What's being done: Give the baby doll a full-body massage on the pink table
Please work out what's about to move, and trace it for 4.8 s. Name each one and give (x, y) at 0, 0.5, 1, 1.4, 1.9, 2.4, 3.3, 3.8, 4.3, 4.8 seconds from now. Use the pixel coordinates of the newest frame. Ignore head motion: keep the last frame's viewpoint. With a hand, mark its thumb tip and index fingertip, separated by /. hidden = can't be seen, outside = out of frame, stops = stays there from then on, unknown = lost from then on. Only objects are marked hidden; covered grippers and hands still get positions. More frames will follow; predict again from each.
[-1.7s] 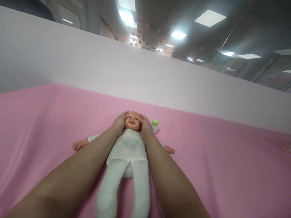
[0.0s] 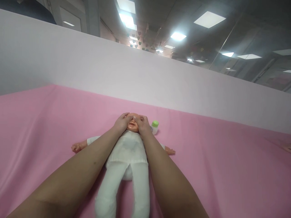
left hand: (132, 117)/(130, 115) (129, 116)/(130, 114) (126, 116)/(129, 119) (129, 126)/(126, 118) (128, 125)/(127, 117) (130, 124)/(129, 119) (127, 122)/(128, 118) (131, 126)/(128, 120) (127, 122)/(128, 119) (132, 127)/(130, 120)
right hand: (134, 119)/(138, 117) (138, 120)/(139, 117) (139, 121)/(138, 122) (130, 130)/(140, 121) (133, 127)/(139, 120) (139, 123)/(139, 120) (139, 124)/(138, 121) (131, 127)/(138, 122) (139, 123)/(137, 122) (131, 128)/(138, 124)

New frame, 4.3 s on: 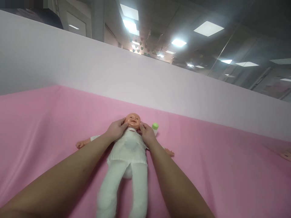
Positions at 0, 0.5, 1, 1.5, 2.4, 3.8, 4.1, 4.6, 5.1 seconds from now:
left hand: (129, 123)/(130, 120) (133, 128)/(131, 122) (128, 124)/(128, 120) (132, 128)/(129, 120) (129, 123)/(129, 120) (132, 127)/(130, 122) (128, 124)/(128, 120) (129, 120)/(127, 115) (155, 122)/(154, 126)
right hand: (139, 124)/(138, 124) (132, 129)/(138, 126) (137, 127)/(139, 122) (132, 129)/(139, 123) (137, 125)/(138, 124) (132, 128)/(137, 128) (136, 127)/(138, 125) (147, 125)/(144, 125) (157, 131)/(153, 124)

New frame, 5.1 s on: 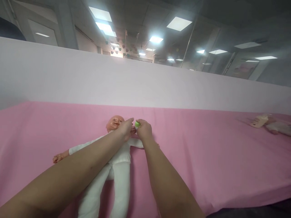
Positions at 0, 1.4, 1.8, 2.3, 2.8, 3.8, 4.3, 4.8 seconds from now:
left hand: (134, 119)/(134, 122) (94, 123)/(110, 123) (100, 124)/(116, 125) (93, 122)/(111, 122) (91, 121)/(109, 121) (94, 121)/(112, 123) (106, 129)/(109, 134) (108, 137)/(108, 143)
right hand: (140, 127)/(136, 121) (83, 181)/(91, 144) (94, 162)/(101, 135) (83, 187)/(90, 142) (94, 161)/(101, 136) (92, 162)/(104, 136) (88, 168)/(87, 158) (100, 168)/(98, 155)

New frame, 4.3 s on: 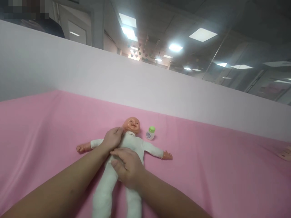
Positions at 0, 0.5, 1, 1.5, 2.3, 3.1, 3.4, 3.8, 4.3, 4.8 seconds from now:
left hand: (124, 128)/(126, 134) (125, 137)/(123, 142) (127, 139)/(127, 140) (137, 174)/(147, 158) (121, 135)/(122, 140) (123, 138)/(125, 139) (137, 183)/(146, 182) (132, 154)/(137, 143) (120, 137)/(121, 140) (121, 139)/(122, 140)
right hand: (111, 164)/(109, 154) (119, 166)/(116, 152) (140, 142)/(137, 140) (140, 143)/(137, 145) (119, 180)/(109, 168) (139, 143)/(137, 140) (141, 141)/(140, 146) (142, 143)/(139, 145) (117, 183)/(109, 173) (130, 152)/(127, 141)

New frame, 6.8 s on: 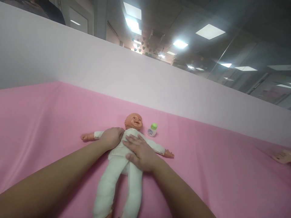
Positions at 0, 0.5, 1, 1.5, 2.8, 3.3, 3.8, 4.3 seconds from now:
left hand: (122, 134)/(123, 137) (110, 139)/(116, 132) (103, 129)/(98, 125) (104, 126)/(103, 124) (103, 122)/(100, 122) (102, 124)/(103, 122) (104, 122)/(100, 123) (102, 124)/(102, 121)
right hand: (125, 158)/(122, 142) (147, 149)/(145, 141) (162, 149)/(164, 144) (164, 147)/(167, 147) (166, 137)/(166, 141) (166, 141)/(165, 139) (165, 138)/(167, 142) (166, 141)/(164, 138)

